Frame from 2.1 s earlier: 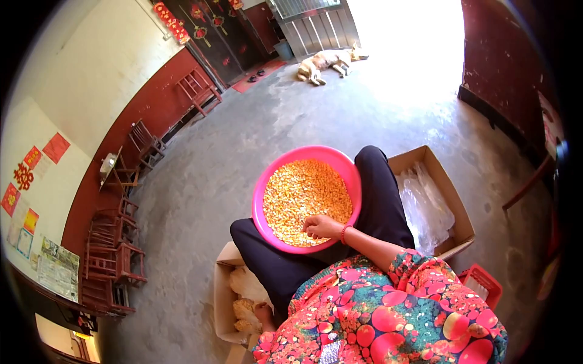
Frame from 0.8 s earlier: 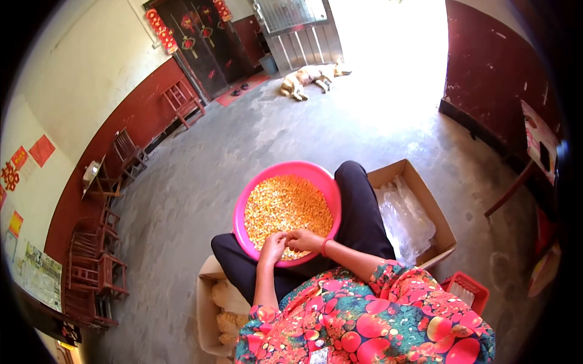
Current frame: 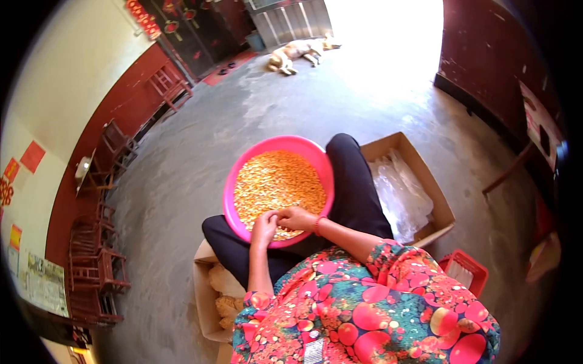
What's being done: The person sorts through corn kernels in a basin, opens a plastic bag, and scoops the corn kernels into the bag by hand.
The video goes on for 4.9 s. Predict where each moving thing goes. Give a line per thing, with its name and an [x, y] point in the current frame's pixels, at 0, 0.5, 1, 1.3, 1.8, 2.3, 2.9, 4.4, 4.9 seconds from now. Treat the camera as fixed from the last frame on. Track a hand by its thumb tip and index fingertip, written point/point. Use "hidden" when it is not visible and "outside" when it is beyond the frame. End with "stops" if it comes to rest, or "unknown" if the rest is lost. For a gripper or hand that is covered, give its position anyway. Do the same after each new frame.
clear plastic bag: hidden hidden hidden hidden [392, 203] [395, 202] [372, 138] [294, 177] [286, 176]
left hand: [275, 216]/[276, 214] [275, 216]/[278, 214] [289, 226]/[287, 218] [287, 224]/[286, 217] [287, 223]/[285, 217] [286, 223]/[285, 217] [283, 218]/[283, 215] [263, 211]/[263, 206] [257, 216]/[258, 212]
right hand: [279, 221]/[278, 224] [278, 221]/[279, 224] [342, 152]/[335, 152] [389, 164]/[386, 164] [389, 226]/[388, 229] [400, 220]/[399, 223] [364, 143]/[359, 141] [281, 218]/[284, 216] [288, 199]/[285, 199]

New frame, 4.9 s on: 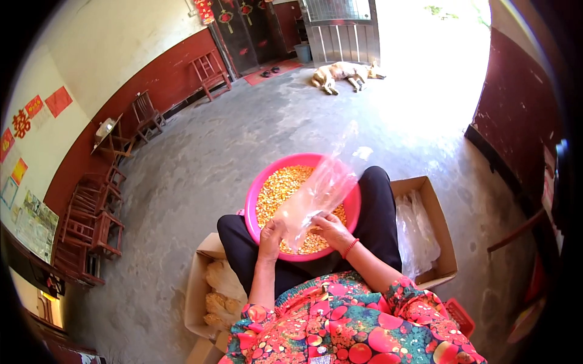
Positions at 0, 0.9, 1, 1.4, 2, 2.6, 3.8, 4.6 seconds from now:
clear plastic bag: [317, 194] [293, 212] [294, 211] [309, 174] [291, 210] [294, 230] [301, 226] [294, 230]
left hand: [280, 226]/[282, 222] [253, 224]/[246, 215] [248, 224]/[241, 216] [249, 211]/[251, 203] [283, 209]/[282, 205] [313, 256]/[316, 243] [272, 232]/[269, 226] [260, 231]/[268, 235]
right hand: [315, 217]/[312, 216] [316, 219]/[316, 217] [320, 215]/[320, 213] [310, 212]/[302, 209] [314, 246]/[306, 245] [301, 224]/[299, 214] [344, 214]/[346, 203] [320, 230]/[316, 229]

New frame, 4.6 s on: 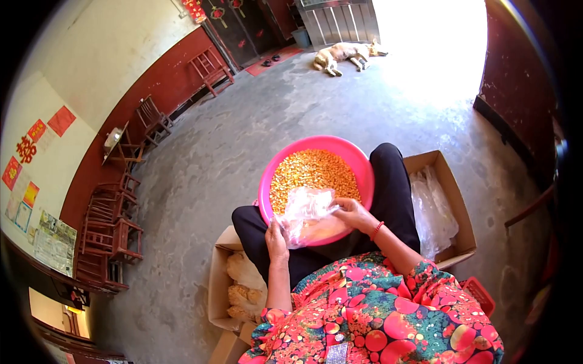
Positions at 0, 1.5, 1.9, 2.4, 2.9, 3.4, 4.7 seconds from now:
clear plastic bag: [307, 215] [297, 214] [241, 214] [260, 202] [268, 195] [259, 197] [259, 190]
left hand: [273, 219]/[282, 222] [261, 221]/[272, 223] [203, 235]/[200, 229] [256, 202]/[258, 205] [250, 202]/[257, 200] [247, 205]/[253, 201] [247, 185]/[252, 182]
right hand: [334, 213]/[329, 212] [329, 226]/[332, 223] [328, 217]/[330, 218] [356, 154]/[354, 142] [358, 150]/[359, 156] [360, 150]/[358, 156] [336, 160]/[338, 136]

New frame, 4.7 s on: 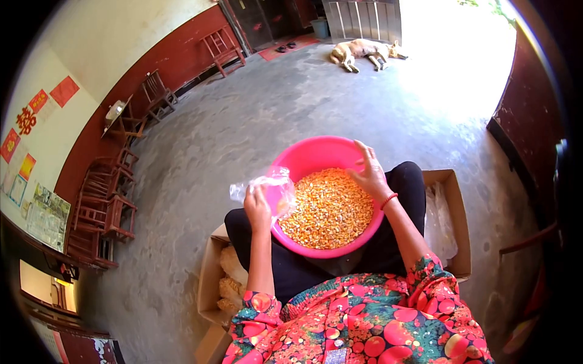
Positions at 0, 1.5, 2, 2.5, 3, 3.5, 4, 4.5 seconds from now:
clear plastic bag: [269, 190] [308, 185] [311, 180] [317, 176] [298, 181] [312, 182] stops
left hand: [257, 184]/[262, 180] [289, 194]/[285, 191] [294, 197]/[278, 181] [310, 222]/[309, 214] [285, 197]/[277, 184] [300, 197]/[293, 185] [300, 206]/[290, 186] [296, 203]/[287, 188]
right hand: [354, 169]/[360, 144] [321, 190]/[316, 182] [313, 186]/[311, 171] [309, 201]/[312, 196] [308, 194]/[297, 182] [336, 184]/[336, 178] [320, 223]/[324, 211] [328, 212]/[329, 215]

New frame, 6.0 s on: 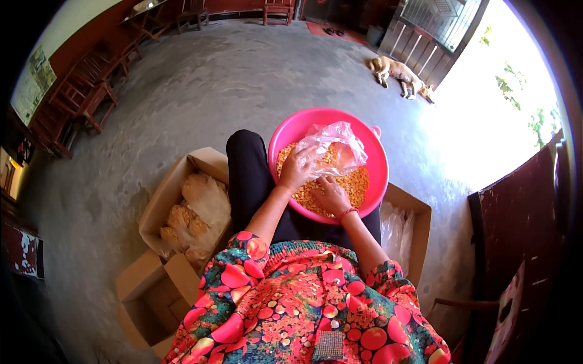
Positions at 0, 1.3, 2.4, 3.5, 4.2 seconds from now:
right hand: [316, 190]/[320, 180] [337, 165]/[332, 163] [326, 187]/[332, 186] [335, 184]/[332, 188] [330, 148]/[328, 145]

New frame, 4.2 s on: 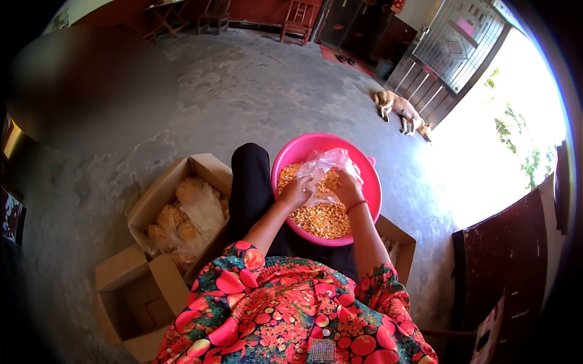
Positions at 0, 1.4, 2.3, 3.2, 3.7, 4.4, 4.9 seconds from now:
right hand: [331, 175]/[330, 172] [316, 211]/[317, 215] [327, 202]/[321, 202] [319, 210]/[321, 209] [312, 215]/[316, 214] [326, 210]/[323, 215] [330, 195]/[328, 199]

